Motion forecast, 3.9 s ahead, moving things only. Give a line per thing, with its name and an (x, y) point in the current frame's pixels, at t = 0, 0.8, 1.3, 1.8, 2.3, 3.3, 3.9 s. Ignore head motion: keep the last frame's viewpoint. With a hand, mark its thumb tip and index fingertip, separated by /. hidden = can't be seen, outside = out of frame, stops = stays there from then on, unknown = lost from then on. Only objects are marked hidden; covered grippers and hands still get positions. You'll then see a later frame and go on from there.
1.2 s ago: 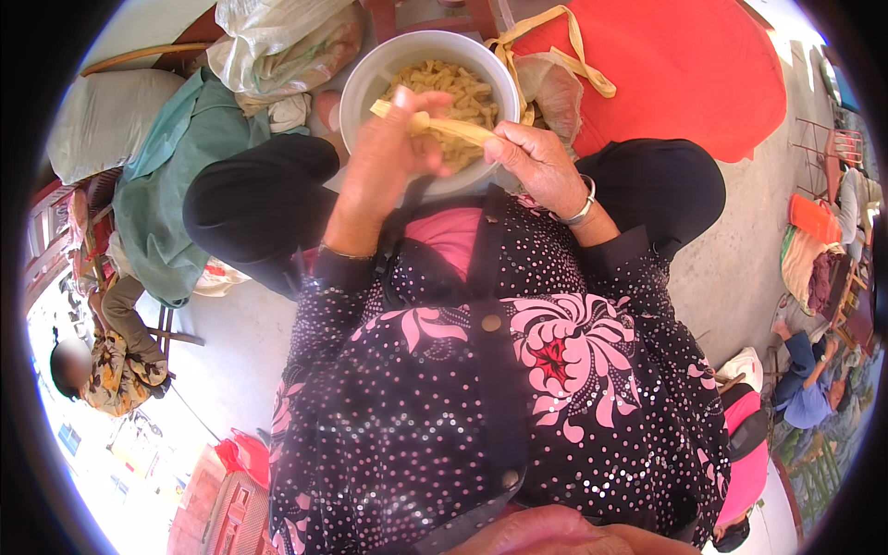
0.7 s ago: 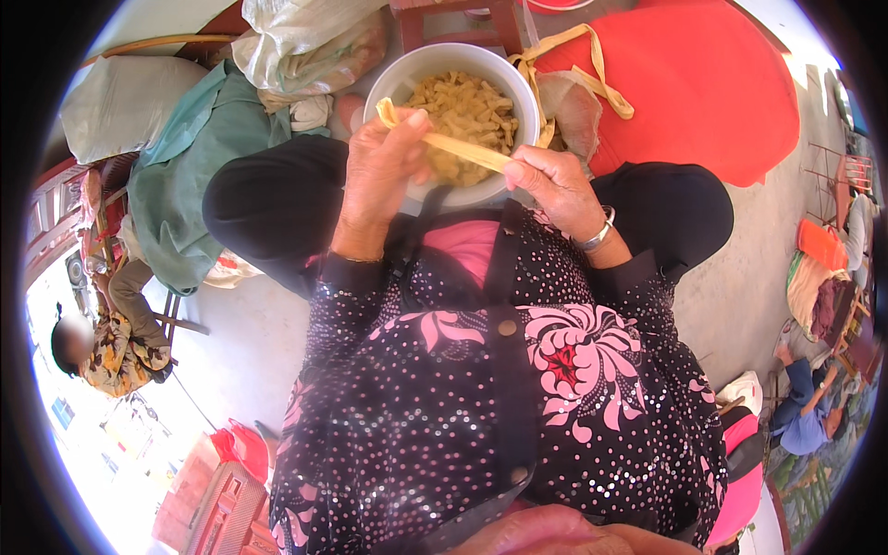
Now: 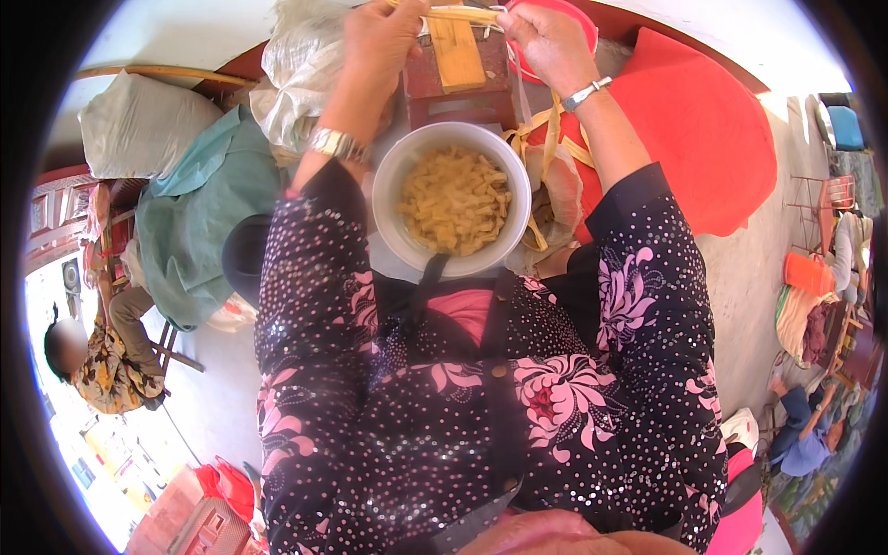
yellow strip: (451, 12) (507, 210) (521, 221) (535, 232) stops
yellow strip: hidden (425, 268) (485, 224) (464, 214) (468, 231) (481, 222) (457, 198)
left hand: (425, 1)/(424, 16) (462, 218)/(471, 220) (469, 213)/(483, 217) (458, 193)/(460, 182) (450, 179)/(466, 148) (464, 167)/(502, 162) (406, 151)/(453, 164)
right hand: (499, 19)/(512, 32) (434, 259)/(431, 247) (492, 202)/(487, 207) (462, 174)/(465, 181) (481, 194)/(479, 181) (494, 171)/(507, 143) (511, 187)/(506, 193)

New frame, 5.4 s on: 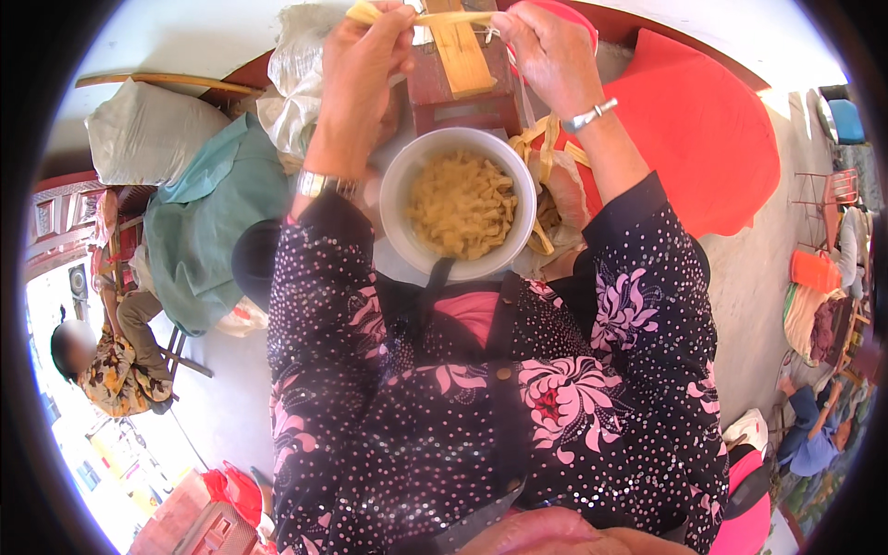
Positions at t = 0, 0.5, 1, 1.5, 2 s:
yellow strip: (434, 18) (427, 134) (518, 230) (544, 215) (544, 215)
yellow strip: hidden (509, 112) (392, 309) (461, 216) (462, 253)
left hand: (407, 10)/(410, 14) (433, 121)/(427, 138) (494, 201)/(504, 218) (460, 231)/(467, 239) (456, 241)/(456, 232)
right hand: (494, 19)/(513, 33) (524, 127)/(519, 132) (415, 314)/(414, 302) (474, 213)/(477, 214) (467, 226)/(472, 235)

